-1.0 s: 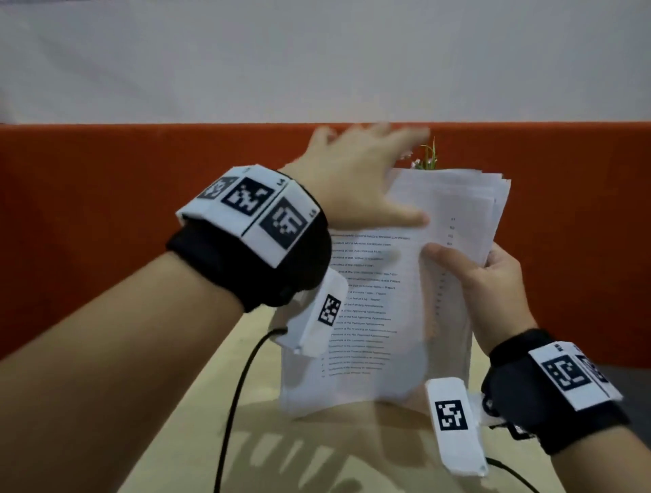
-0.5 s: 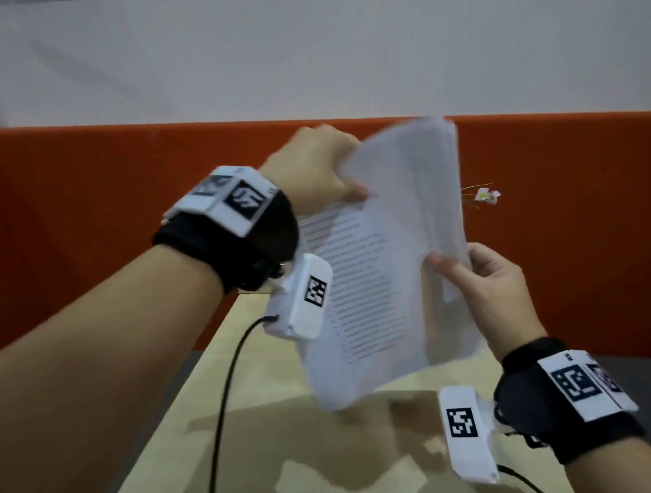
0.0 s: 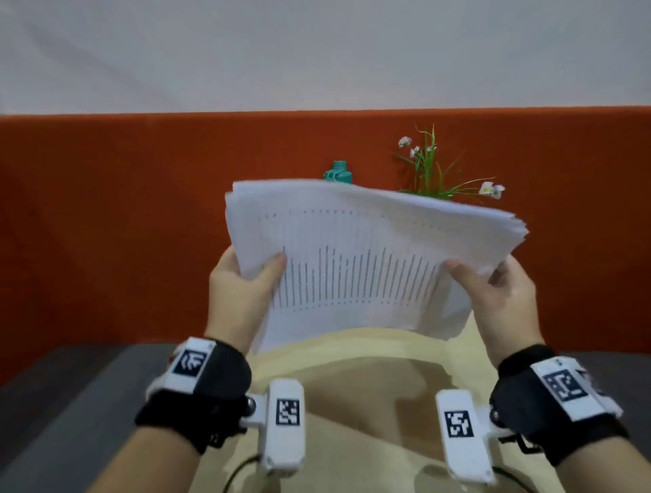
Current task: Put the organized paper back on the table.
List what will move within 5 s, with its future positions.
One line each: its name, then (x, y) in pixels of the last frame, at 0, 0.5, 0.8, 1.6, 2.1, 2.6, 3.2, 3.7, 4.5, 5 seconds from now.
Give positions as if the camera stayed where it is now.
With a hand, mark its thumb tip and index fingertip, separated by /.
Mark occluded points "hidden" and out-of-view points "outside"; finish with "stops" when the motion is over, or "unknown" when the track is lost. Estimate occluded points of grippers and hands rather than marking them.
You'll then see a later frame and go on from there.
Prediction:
stack of printed white paper: (366, 264) (358, 300) (361, 302) (364, 271) (361, 279) (362, 274) (360, 282) (364, 267) (360, 299) (353, 314)
left hand: (283, 256)/(269, 237) (278, 269)/(279, 226) (291, 266)/(277, 220) (314, 226)/(270, 189) (304, 225)/(289, 208) (288, 230)/(280, 217) (286, 270)/(292, 252) (287, 258)/(293, 244) (271, 274)/(249, 256) (270, 295)/(257, 286)
right hand: (452, 261)/(464, 244) (440, 271)/(436, 235) (447, 258)/(431, 245) (418, 235)/(443, 205) (422, 217)/(440, 208) (428, 218)/(431, 212) (428, 242)/(422, 236) (432, 219)/(490, 167) (438, 267)/(443, 240) (434, 289)/(440, 273)

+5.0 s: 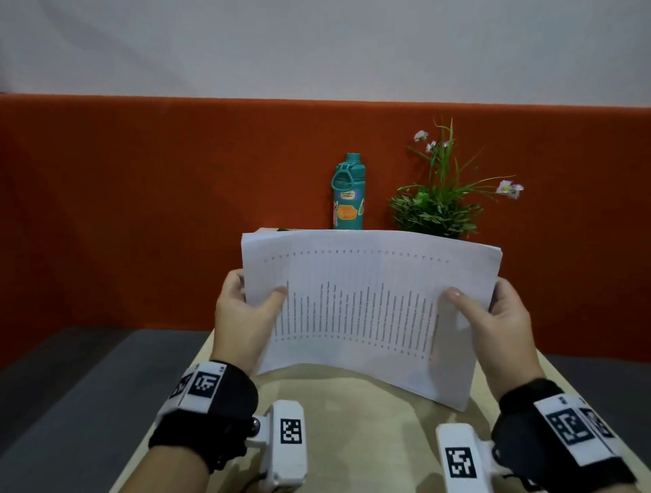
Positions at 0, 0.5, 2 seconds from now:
stack of printed white paper: (366, 308) (364, 304) (372, 419)
left hand: (283, 285)/(270, 275) (283, 290)/(279, 273) (250, 436)/(243, 427)
right hand: (451, 286)/(457, 270) (451, 296)/(446, 283) (495, 456)/(498, 452)

